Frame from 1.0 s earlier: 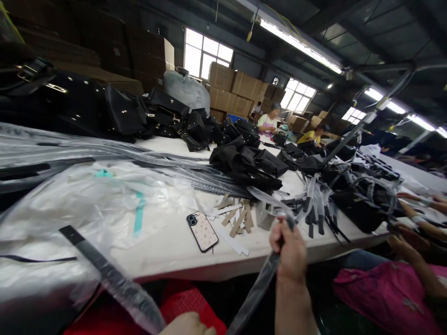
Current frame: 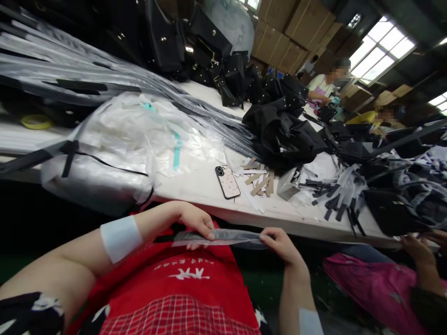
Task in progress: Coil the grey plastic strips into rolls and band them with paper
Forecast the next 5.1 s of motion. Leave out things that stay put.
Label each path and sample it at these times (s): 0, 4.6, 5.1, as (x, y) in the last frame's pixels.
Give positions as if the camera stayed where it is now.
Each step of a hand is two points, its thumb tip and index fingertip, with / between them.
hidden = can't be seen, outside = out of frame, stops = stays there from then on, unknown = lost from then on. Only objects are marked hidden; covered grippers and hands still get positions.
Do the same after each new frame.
grey plastic strip: (234, 238) (231, 196) (241, 200)
right hand: (259, 237)/(261, 245) (247, 224)/(243, 222) (253, 224)/(240, 234)

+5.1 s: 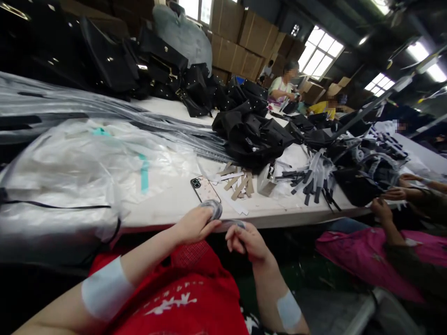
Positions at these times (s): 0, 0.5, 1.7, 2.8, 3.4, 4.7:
grey plastic strip: (215, 211) (210, 221) (210, 241) (201, 271) (203, 268) (206, 275)
white and brown paper strip: hidden hidden hidden (228, 199) (225, 235) (214, 262)
left hand: (221, 218)/(212, 223) (210, 202)/(212, 226) (215, 223)/(218, 227) (214, 247)/(211, 255) (212, 246)/(212, 253) (213, 260)/(215, 263)
right hand: (230, 234)/(220, 247) (225, 218)/(215, 234) (213, 241)/(212, 238) (236, 205)/(235, 207) (235, 249)/(223, 231) (213, 253)/(218, 257)

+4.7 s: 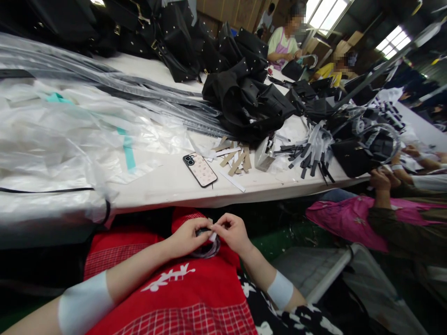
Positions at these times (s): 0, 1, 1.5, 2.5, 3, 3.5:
grey plastic strip: (207, 246) (208, 242) (208, 239) (207, 221) (214, 225) (220, 228)
white and brown paper strip: (213, 234) (216, 229) (214, 232) (216, 210) (218, 217) (221, 223)
left hand: (212, 233)/(214, 235) (215, 233)/(215, 240) (214, 234)/(211, 230) (217, 208)/(218, 207) unknown
right hand: (212, 227)/(218, 230) (213, 225)/(213, 228) (215, 232)/(212, 231) (238, 207)/(233, 195) (273, 151)/(272, 156) (271, 162)/(271, 168)

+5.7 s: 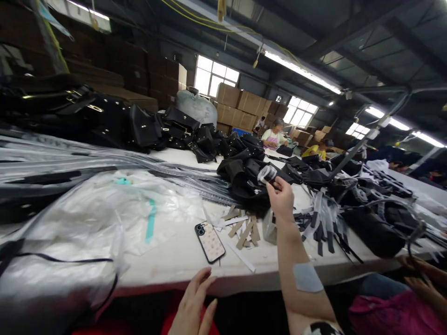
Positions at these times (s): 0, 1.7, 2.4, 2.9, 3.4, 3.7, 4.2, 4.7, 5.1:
grey plastic strip: (267, 175) (256, 187) hidden hidden hidden hidden hidden hidden hidden
grey plastic strip: hidden (208, 251) outside outside outside outside outside (224, 292) (223, 317)
left hand: (210, 303)/(215, 281) (189, 287)/(190, 292) outside outside outside outside (200, 325)/outside (214, 277)/(214, 287) (222, 305)/outside
right hand: (266, 187)/(270, 183) (225, 241)/(236, 225) unknown

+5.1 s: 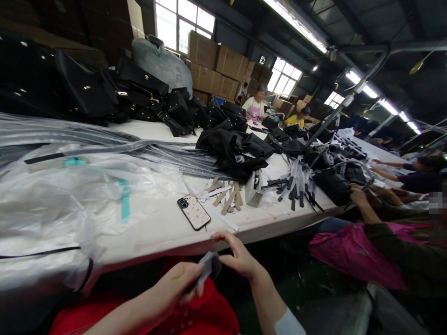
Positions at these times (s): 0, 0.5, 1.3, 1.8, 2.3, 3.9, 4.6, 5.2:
grey plastic strip: (208, 267) (202, 253) (200, 258) (187, 244) (199, 257) (198, 237) (199, 302) (192, 305)
left hand: (205, 260)/(203, 291) (197, 258)/(198, 265) (197, 270)/(195, 269) (181, 225)/(194, 232) unknown
right hand: (215, 257)/(212, 246) (216, 264)/(208, 284) (218, 268)/(209, 284) (184, 293)/(177, 301) (220, 241)/(216, 237) unknown

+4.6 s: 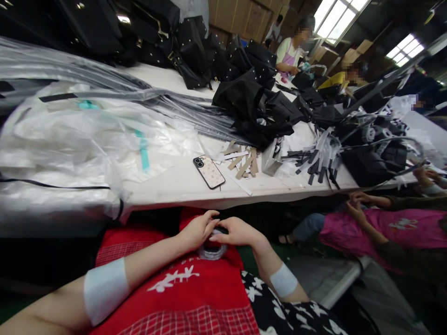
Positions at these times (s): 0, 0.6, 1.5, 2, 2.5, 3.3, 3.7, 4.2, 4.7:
white and brown paper strip: (242, 186) (242, 186) (230, 180) (225, 199) (235, 180) (234, 179) (236, 180) (245, 181) (239, 185)
left hand: (217, 220)/(220, 217) (216, 228)/(217, 235) (215, 226)/(215, 232) stops
right hand: (211, 243)/(215, 237) (222, 219)/(223, 218) (241, 186)/(238, 186) (236, 203)/(236, 206) (241, 183)/(241, 183) (242, 187)/(241, 188) (244, 185)/(242, 184) (244, 181)/(250, 178) (246, 174)/(251, 170)

